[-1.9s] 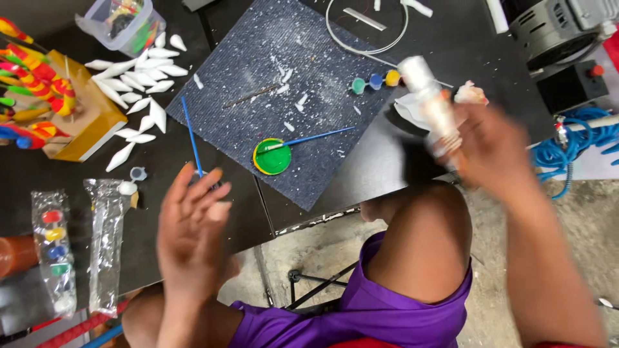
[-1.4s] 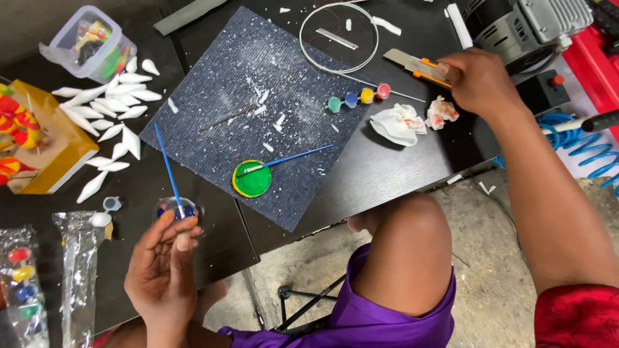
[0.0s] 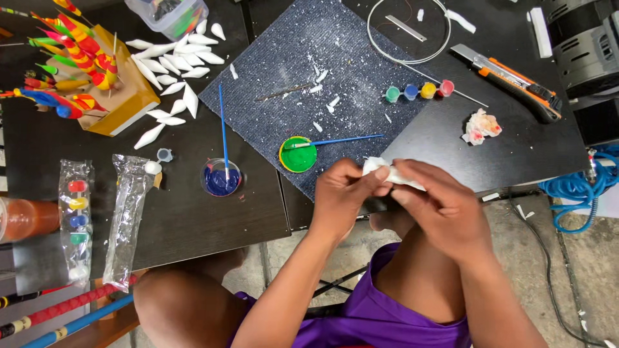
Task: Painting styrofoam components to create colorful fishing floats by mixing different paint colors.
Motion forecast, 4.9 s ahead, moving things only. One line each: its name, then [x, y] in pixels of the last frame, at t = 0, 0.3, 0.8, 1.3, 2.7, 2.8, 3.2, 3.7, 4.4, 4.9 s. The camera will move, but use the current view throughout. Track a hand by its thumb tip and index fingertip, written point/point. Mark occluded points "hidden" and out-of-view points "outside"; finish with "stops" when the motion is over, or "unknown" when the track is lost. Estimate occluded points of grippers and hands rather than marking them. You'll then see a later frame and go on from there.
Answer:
crumpled white tissue: [387, 174] [374, 190] [351, 210] [396, 154] [340, 151] [340, 151] [340, 151] [340, 151] [340, 151] [389, 155]
small cup of green paint: [298, 155] [298, 155] [298, 155] [298, 155] [183, 135] [189, 133] [198, 134] [204, 140] stops
blue paintbrush with green tip: [335, 141] [335, 141] [335, 141] [335, 141] [300, 99] [294, 103] [263, 109] [245, 123] [250, 124] [250, 124]
left hand: [384, 172]/[373, 178] [366, 193]/[367, 194] [351, 215]/[345, 207] [294, 191]/[271, 192] [201, 151]/[133, 108] [206, 150]/[143, 105] [214, 152]/[163, 107] [215, 165]/[180, 110] [166, 150]/[131, 114] [264, 193]/[267, 149]
right hand: [399, 192]/[403, 167] [381, 201]/[382, 183] [368, 215]/[365, 209] [415, 162]/[407, 147] [321, 96]/[312, 95] [313, 98]/[307, 99] [280, 105]/[272, 101] [262, 108]/[253, 114] [328, 107]/[321, 91] [404, 159]/[399, 154]

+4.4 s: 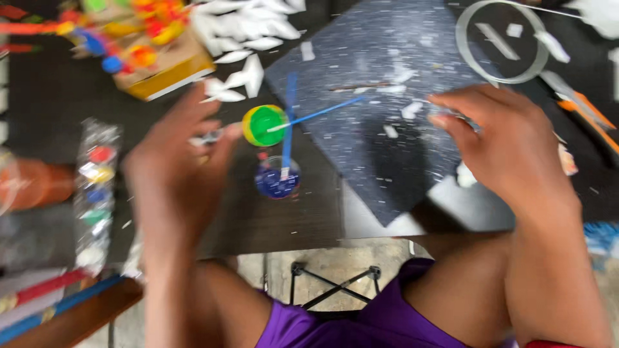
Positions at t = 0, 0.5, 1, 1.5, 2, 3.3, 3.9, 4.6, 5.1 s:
crumpled white tissue: [466, 175] [488, 183] [485, 228] [426, 233] [340, 248] hidden hidden hidden hidden
red-stained crumpled tissue: [567, 159] [567, 159] [567, 159] [567, 159] [537, 174] [334, 298] [282, 263] [267, 330] hidden
black plastic trash bag: hidden hidden hidden hidden hidden hidden [265, 261] [234, 336] [260, 333]
left hand: [239, 137]/[210, 87] [364, 210]/[364, 157] [442, 258]/[450, 204] [399, 235]/[409, 221] [325, 260]/[335, 256] [273, 239]/[279, 241] [249, 263]/[252, 262] outside outside
right hand: [430, 118]/[427, 99] [481, 184]/[478, 179] [449, 227]/[451, 209] [496, 212]/[488, 211] [542, 185]/[544, 175] [347, 299]/[333, 288] [294, 271]/[283, 255] [267, 330]/[252, 318] [298, 311]/[285, 268]

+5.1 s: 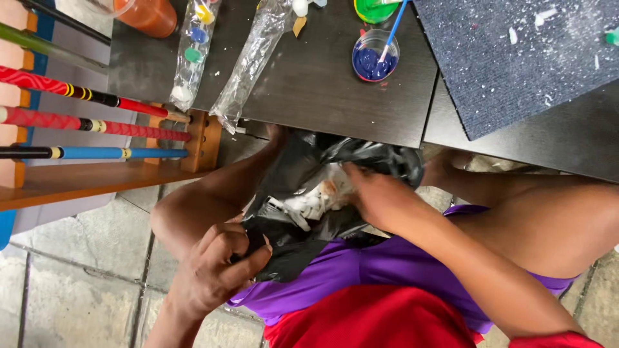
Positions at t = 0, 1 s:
black plastic trash bag: [319, 201] [327, 189]
left hand: [256, 253]/[269, 245] [276, 247]/[271, 245]
right hand: [350, 203]/[346, 163] [384, 187]/[386, 156]

